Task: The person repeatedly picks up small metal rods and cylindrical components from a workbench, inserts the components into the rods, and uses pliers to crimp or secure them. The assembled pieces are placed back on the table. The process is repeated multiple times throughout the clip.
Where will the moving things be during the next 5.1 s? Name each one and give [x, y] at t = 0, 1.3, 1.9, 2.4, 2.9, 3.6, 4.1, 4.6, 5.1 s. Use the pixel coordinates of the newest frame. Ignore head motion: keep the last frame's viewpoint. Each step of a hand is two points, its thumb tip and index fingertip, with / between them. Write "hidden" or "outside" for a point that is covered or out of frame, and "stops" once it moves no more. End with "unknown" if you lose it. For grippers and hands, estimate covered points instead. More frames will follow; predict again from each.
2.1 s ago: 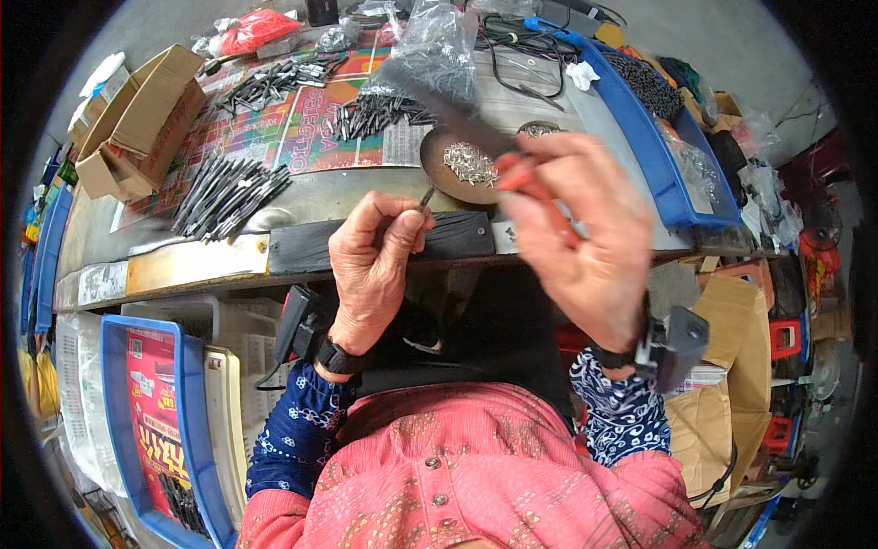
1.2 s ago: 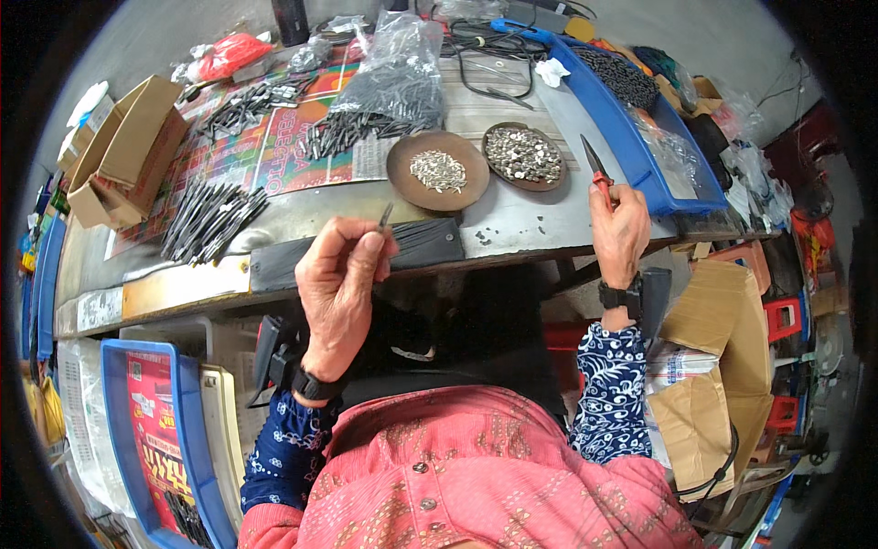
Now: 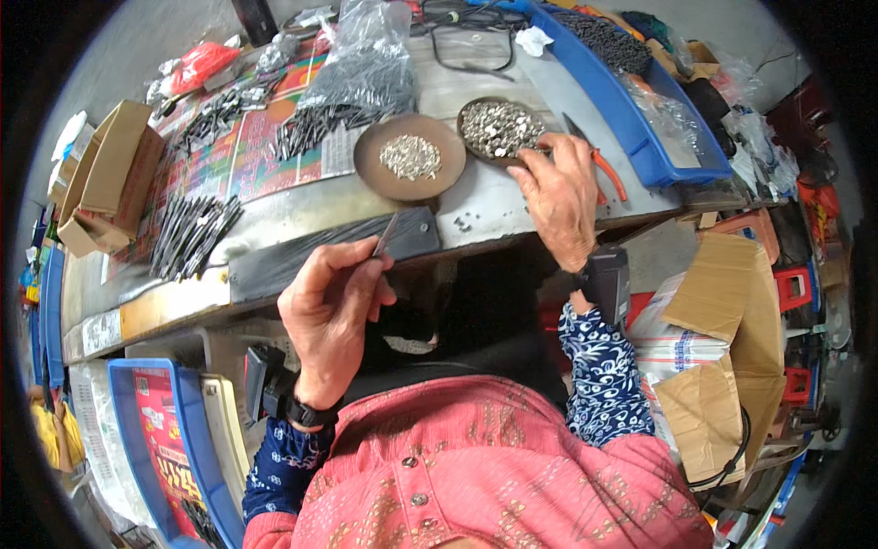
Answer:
thin black rod assembly: [384, 239] [393, 252] [391, 258] [385, 257] [381, 256] [375, 258] [373, 253] [382, 246] [373, 244]
small silver metal disc: hidden hidden [388, 274] [384, 272] [383, 270] [377, 270] [372, 266] hidden hidden
left hand: [373, 264]/[374, 246] [380, 280]/[383, 265] [380, 287]/[381, 269] [373, 282]/[375, 268] [371, 287]/[372, 274] [365, 288]/[366, 272] [360, 285]/[362, 273] [368, 286]/[369, 277] [361, 286]/[361, 277]
right hand: [517, 171]/[526, 150] [404, 272]/[403, 262] [393, 278]/[409, 249] [394, 277]/[404, 260] [385, 277]/[396, 265] [365, 250]/[402, 177] [350, 277]/[375, 214] [362, 263]/[387, 270] [356, 261]/[382, 266]

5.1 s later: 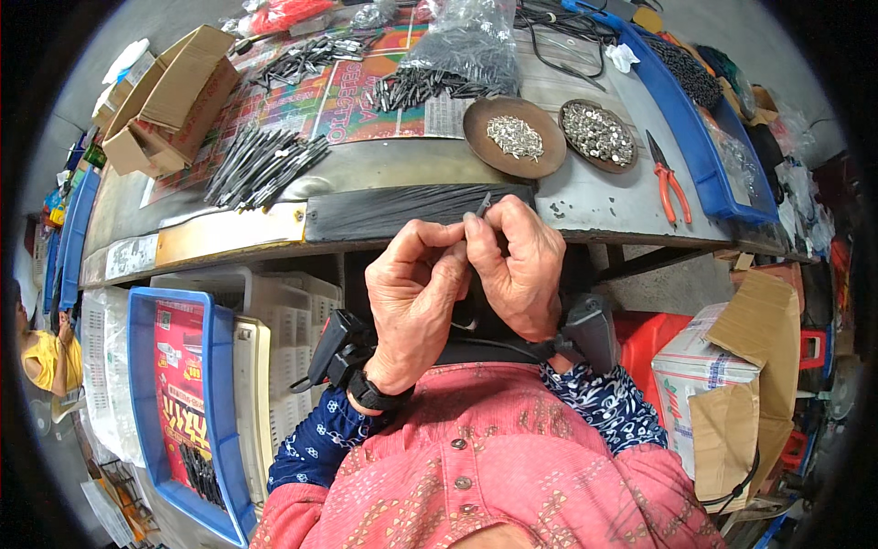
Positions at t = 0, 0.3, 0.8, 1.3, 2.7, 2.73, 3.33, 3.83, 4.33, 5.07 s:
thin black rod assembly: [483, 207] [472, 211] [479, 213] [385, 223] [478, 206] [479, 206] [469, 206] [237, 148] hidden hidden
left hand: [463, 246]/[465, 237] [455, 245]/[456, 238] [461, 251]/[462, 240] [353, 249]/[367, 230] [452, 226]/[457, 217] [455, 229]/[459, 218] [438, 230]/[438, 219] [236, 160]/[237, 155] [238, 149]/[238, 146] [266, 144]/[265, 137]
right hand: [462, 221]/[485, 231] [453, 230]/[479, 229] [458, 230]/[481, 237] [491, 197]/[507, 209] [474, 230]/[493, 220] [471, 232]/[491, 221] [456, 225]/[478, 226] [492, 204]/[508, 205] [536, 174]/[544, 168] [521, 185]/[537, 155]

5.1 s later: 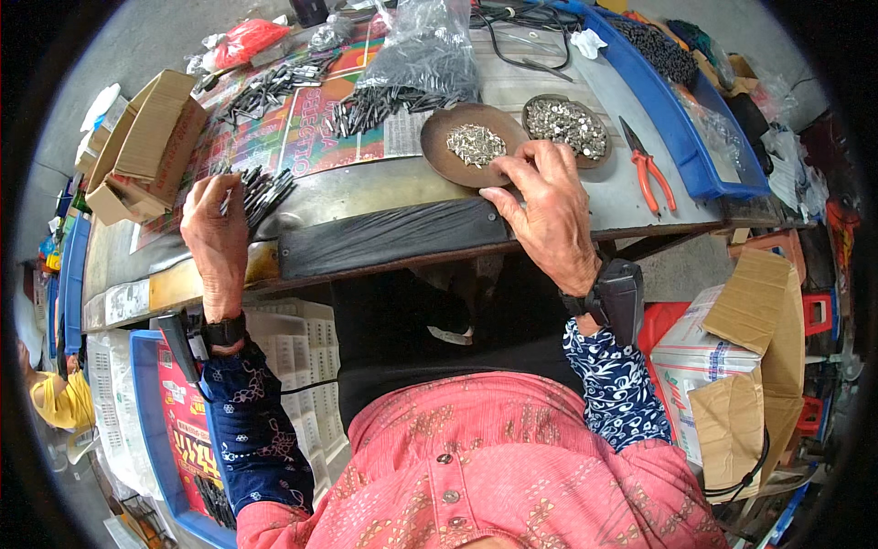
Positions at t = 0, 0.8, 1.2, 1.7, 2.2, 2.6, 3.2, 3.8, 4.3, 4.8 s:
thin black rod: hidden hidden hidden hidden hidden [339, 90] [440, 239] [441, 255] stops
tiny silver metal pin: hidden hidden hidden [498, 174] [499, 168] hidden hidden [451, 237] stops
left hand: [236, 184]/[233, 178] [269, 154]/[267, 150] [253, 116]/[250, 115] [256, 101]/[248, 99] [264, 88]/[259, 94] [339, 108]/[340, 97] [444, 267]/[439, 258] [446, 281]/[440, 263] [433, 276]/[426, 253] [436, 277]/[431, 254]
right hand: [489, 194]/[502, 162] [500, 189]/[498, 182] [499, 180]/[507, 172] [502, 184]/[513, 174] [505, 174]/[517, 168] [500, 188]/[511, 180] [483, 238]/[472, 223] [465, 243]/[468, 225] stops

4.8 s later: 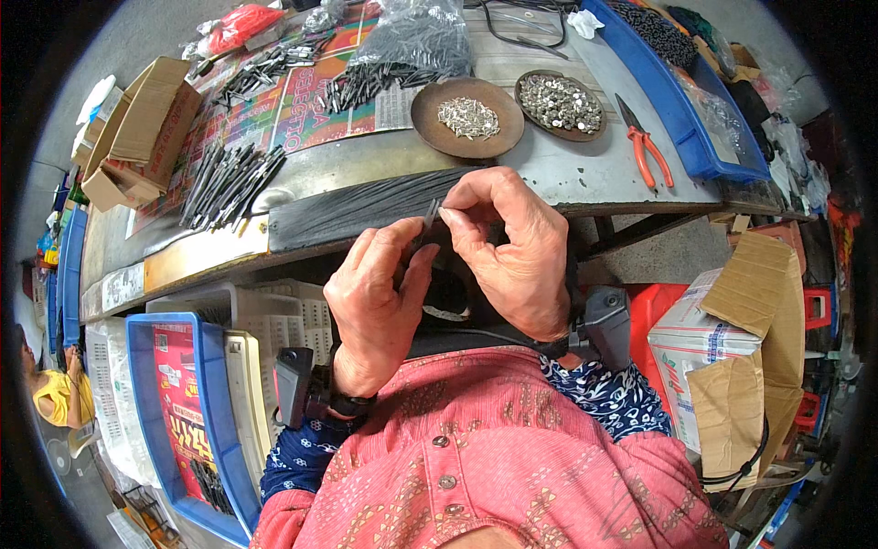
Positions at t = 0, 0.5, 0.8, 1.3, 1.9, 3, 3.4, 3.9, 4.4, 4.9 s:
thin black rod: [428, 220] [430, 224] [434, 233] [418, 213] hidden [366, 205] [390, 215] [435, 222] [434, 232] [435, 223]
short black rod tip: hidden hidden hidden hidden hidden [401, 84] [430, 159] [444, 204] [438, 216] [439, 210]
left hand: [425, 248]/[419, 223] [432, 252]/[424, 228] [431, 259]/[425, 239] [420, 224]/[420, 217] [374, 215]/[367, 224] [360, 213]/[368, 215] [382, 220]/[393, 220] [427, 233]/[433, 230] [426, 236]/[430, 242] [427, 227]/[431, 235]
right hand: [450, 210]/[457, 195] [443, 211]/[455, 181] [443, 217]/[438, 201] [428, 212]/[425, 203] [425, 78]/[425, 76] [416, 85]/[401, 69] [432, 171]/[419, 152] [454, 182]/[448, 166] [440, 193]/[437, 186] [442, 192]/[437, 182]

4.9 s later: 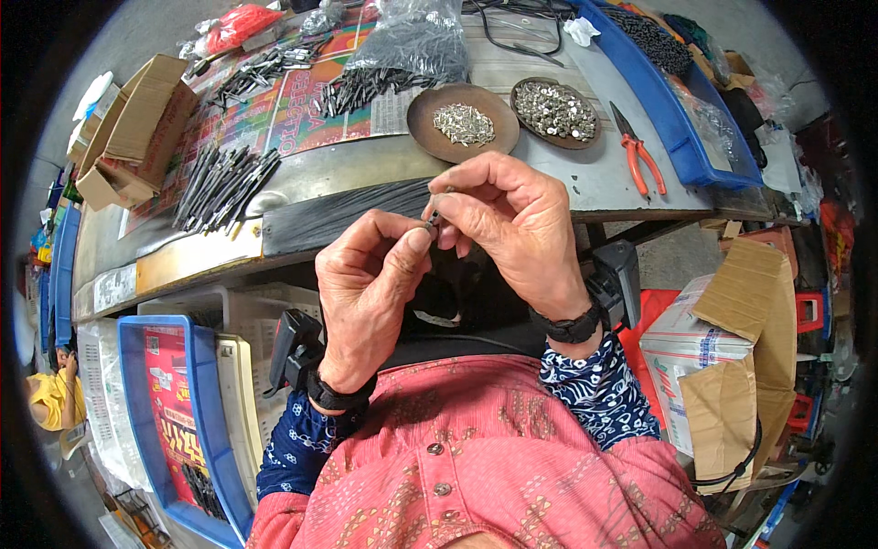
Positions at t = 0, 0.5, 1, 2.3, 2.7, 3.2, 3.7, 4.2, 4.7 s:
orange-handled needle-nose pliers: [631, 143] [631, 143] [631, 143] [447, 153] [446, 157] [535, 117] [636, 141] stops
thin black rod: [431, 229] [438, 233] [425, 209] [417, 169] [421, 173] [412, 168] [406, 185] [422, 203] [426, 211]
short black rod tip: [435, 217] [442, 223] [433, 193] [421, 160] [425, 165] [417, 158] [412, 171] [432, 185] [436, 187]
left hand: [423, 233]/[426, 241] [432, 239]/[435, 247] [419, 216]/[426, 218] [412, 182]/[415, 180] [416, 182]/[415, 181] [406, 180]/[410, 182] [399, 195]/[407, 196] [417, 219]/[416, 203] [417, 228]/[422, 207]
right hand: [439, 199]/[434, 189] [429, 196]/[462, 211] [532, 149]/[540, 155] [465, 175]/[468, 154] [460, 185]/[470, 156] [536, 155]/[551, 146] [628, 150]/[645, 157] [591, 145]/[610, 130] [560, 156]/[573, 138]

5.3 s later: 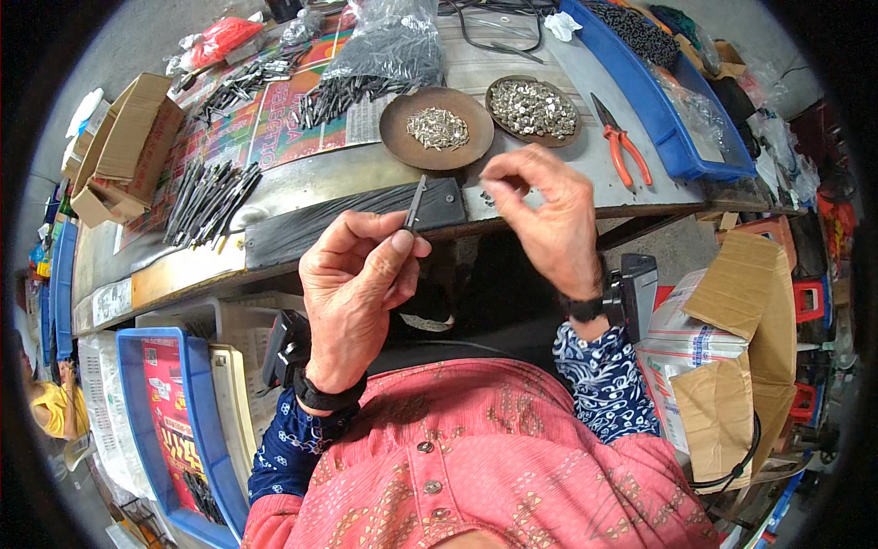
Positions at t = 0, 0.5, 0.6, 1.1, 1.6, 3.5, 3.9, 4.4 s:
thin black rod: [412, 218] [407, 226] [406, 227] [404, 232] [401, 237] [389, 238] [397, 222] [393, 223]
short black rod tip: [420, 189] [416, 194] [417, 196] [413, 203] [415, 212] [399, 210] stops
left hand: [402, 239]/[406, 219] [396, 248]/[400, 224] [397, 248]/[401, 225] [394, 256]/[398, 233] [393, 257]/[397, 238] [383, 257]/[384, 241] [385, 259]/[386, 249] [380, 254]/[383, 246]
right hand: [491, 186]/[492, 177] [422, 237]/[418, 224] [422, 237]/[418, 224] [410, 243]/[422, 217] [410, 242]/[424, 219] [391, 225]/[430, 165] [381, 235]/[411, 241] [377, 235]/[405, 234]

